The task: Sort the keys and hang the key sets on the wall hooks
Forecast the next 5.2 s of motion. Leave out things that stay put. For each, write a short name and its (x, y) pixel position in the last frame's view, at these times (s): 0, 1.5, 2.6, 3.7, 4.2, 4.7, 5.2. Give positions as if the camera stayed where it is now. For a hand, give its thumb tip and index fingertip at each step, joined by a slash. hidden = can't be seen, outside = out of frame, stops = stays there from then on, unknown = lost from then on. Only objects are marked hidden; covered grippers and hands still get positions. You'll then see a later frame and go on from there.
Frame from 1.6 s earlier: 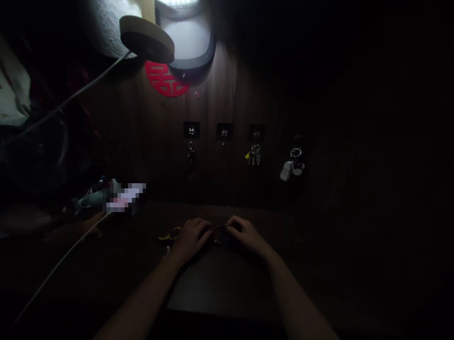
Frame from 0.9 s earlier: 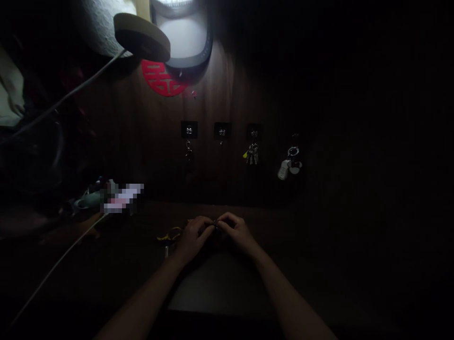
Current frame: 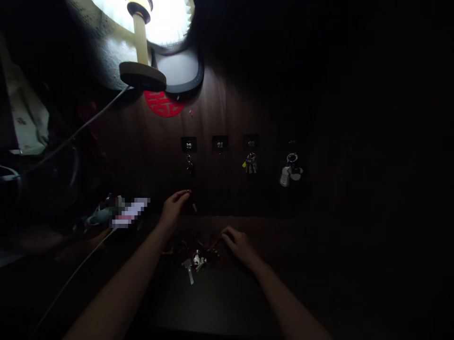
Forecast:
key set with dark blue fob: (194, 200) (192, 168) stops
key with dark brown strap: hidden hidden (207, 251) (213, 240) (216, 233) (212, 232) (209, 234)
left hand: (189, 194)/(189, 191) (188, 168)/(186, 163) (200, 237)/(205, 234) (207, 238)/(213, 233) (211, 236)/(213, 233) (209, 233)/(208, 236) (207, 229)/(211, 225)
right hand: (223, 235)/(221, 237) (222, 238)/(218, 240) (212, 260)/(208, 252) (220, 236)/(216, 233) (221, 231)/(220, 223) (212, 240)/(212, 237) (210, 240)/(212, 240)

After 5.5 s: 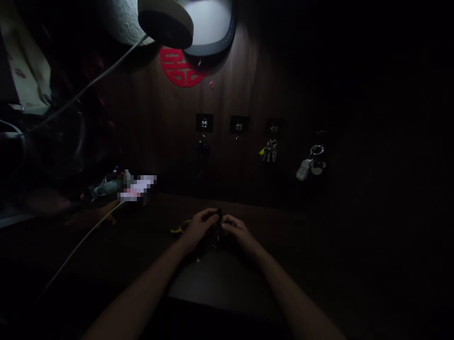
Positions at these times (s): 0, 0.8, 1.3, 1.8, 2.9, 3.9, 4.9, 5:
key with dark brown strap: (219, 219) (229, 210) (236, 156) (236, 148) stops
key set with beaded cord: hidden (221, 229) (221, 229) (221, 229) (221, 229) (211, 225) (226, 206) (226, 207)
left hand: (219, 215)/(221, 213) (210, 218)/(213, 216) (211, 224)/(213, 224) (210, 224)/(212, 225) (209, 223)/(213, 223) (189, 214)/(196, 210) (222, 228)/(225, 219) (225, 231)/(227, 220)
right hand: (222, 225)/(223, 227) (229, 213)/(231, 212) (236, 153)/(240, 154) (234, 146)/(236, 149) (238, 203)/(238, 200) (223, 228)/(220, 225) (231, 207)/(233, 203) (230, 207)/(232, 203)

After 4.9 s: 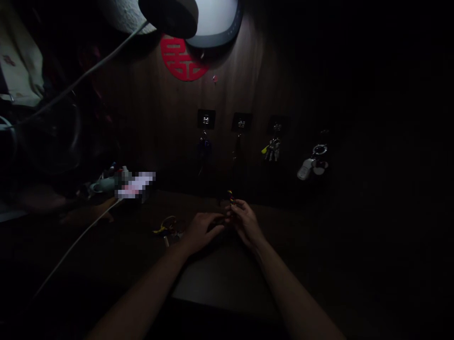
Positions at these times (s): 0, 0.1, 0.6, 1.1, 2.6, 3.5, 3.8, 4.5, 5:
key set with beaded cord: (228, 206) (228, 207) (230, 216) (217, 214) (234, 201) (236, 146) (242, 140) (239, 154) (236, 159)
left hand: (223, 228)/(226, 218) (226, 231)/(228, 219) (215, 216)/(218, 222) (213, 215)/(217, 219) (212, 219)/(213, 218) (209, 219)/(212, 218) stops
right hand: (233, 206)/(235, 202) (232, 207)/(233, 202) (239, 206)/(245, 206) (217, 217)/(217, 204) (225, 199)/(226, 197) (237, 135)/(241, 133) (242, 125)/(247, 124) (243, 151)/(245, 151) (239, 182)/(240, 179)

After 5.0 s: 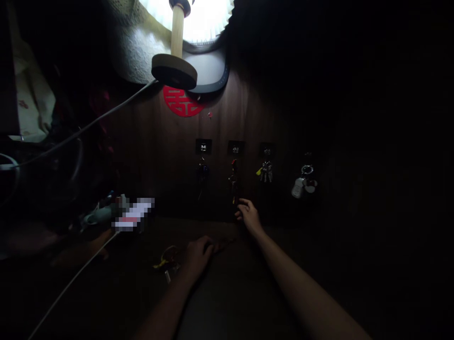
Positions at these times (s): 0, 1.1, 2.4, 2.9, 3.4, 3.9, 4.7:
key with red cord loop: hidden (197, 250) (209, 247) (218, 242) (215, 250) (220, 243) (215, 244)
reddish brown cord charm: (224, 243) (213, 256) (245, 246) (269, 244) stops
left hand: (211, 247)/(215, 246) (189, 234)/(195, 228) (202, 248)/(203, 248) (209, 239)/(210, 237) (212, 241)/(212, 241) (214, 243)/(216, 237) (210, 238)/(210, 241)
right hand: (239, 205)/(239, 201) (224, 257)/(215, 246) (242, 237)/(239, 241) (229, 242)/(225, 243) (215, 257)/(214, 256) (224, 243)/(223, 244) (220, 250)/(218, 246)

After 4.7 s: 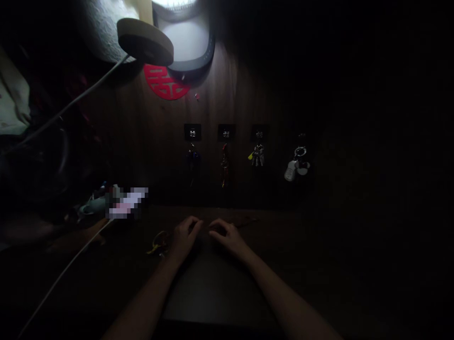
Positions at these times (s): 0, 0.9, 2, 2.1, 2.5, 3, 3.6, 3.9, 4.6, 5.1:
key with red cord loop: (206, 228) (223, 221) (229, 152) (227, 151) (225, 154) stops
silver keys with yellow cord: (159, 246) (159, 246) (159, 246) (159, 246) (159, 246) (159, 246) (159, 246) (159, 246) (176, 244) (189, 248)
left hand: (200, 222)/(201, 225) (198, 229)/(200, 230) (198, 231)/(200, 232) (198, 231)/(200, 231) (198, 230)/(200, 231) (198, 231)/(201, 231) (198, 231)/(201, 230) (202, 229)/(206, 228) (177, 218)/(176, 223) (180, 208)/(185, 209)
right hand: (210, 232)/(209, 229) (223, 217)/(224, 220) (230, 150)/(232, 154) (229, 149)/(231, 152) (228, 154)/(229, 157) (224, 169)/(228, 166) (226, 214)/(226, 208) (225, 222)/(222, 217) (222, 229)/(216, 224) (199, 257)/(188, 250)

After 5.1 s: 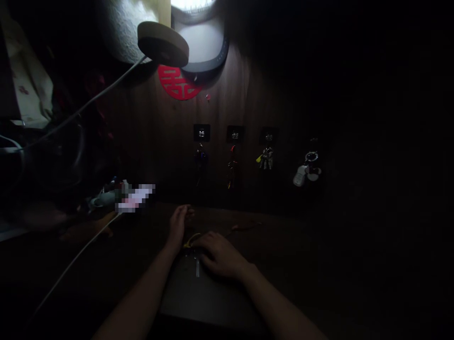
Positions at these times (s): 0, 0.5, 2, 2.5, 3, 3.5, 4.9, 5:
silver keys with yellow cord: (193, 246) (205, 249) (209, 223) (212, 223) (211, 227) (211, 229) (210, 223) (210, 223)
left hand: (186, 206)/(190, 207) (203, 230)/(204, 233) (205, 223)/(208, 211) (202, 219)/(205, 211) (203, 227)/(209, 216) (202, 221)/(204, 222) (202, 217)/(201, 220) (202, 217)/(201, 220)
right hand: (203, 256)/(192, 248) (216, 241)/(213, 243) (208, 234)/(209, 230) (214, 224)/(214, 228) (215, 222)/(215, 228) (216, 221)/(211, 218) (214, 226)/(216, 225) (214, 226)/(216, 226)

